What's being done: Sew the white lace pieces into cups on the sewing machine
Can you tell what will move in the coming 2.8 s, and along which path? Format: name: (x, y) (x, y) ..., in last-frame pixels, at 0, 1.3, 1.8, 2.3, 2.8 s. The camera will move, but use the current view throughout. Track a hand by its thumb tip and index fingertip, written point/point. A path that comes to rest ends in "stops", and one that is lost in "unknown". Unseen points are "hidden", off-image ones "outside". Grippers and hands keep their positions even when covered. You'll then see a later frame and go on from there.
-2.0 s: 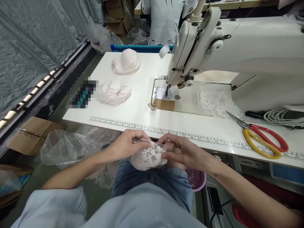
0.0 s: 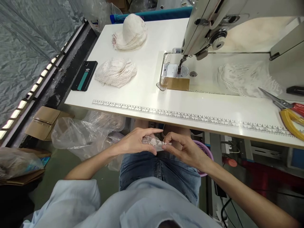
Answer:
white lace cup piece: (154, 143) (156, 77) (154, 73) (154, 73) (156, 70)
left hand: (159, 150)/(163, 131) (169, 55)/(171, 63) (175, 74)/(174, 75) (176, 73)/(176, 72) (176, 70)/(180, 69)
right hand: (163, 145)/(166, 147) (184, 79)/(175, 78) (191, 81)/(181, 80) (190, 83)/(181, 81) (191, 81)/(180, 80)

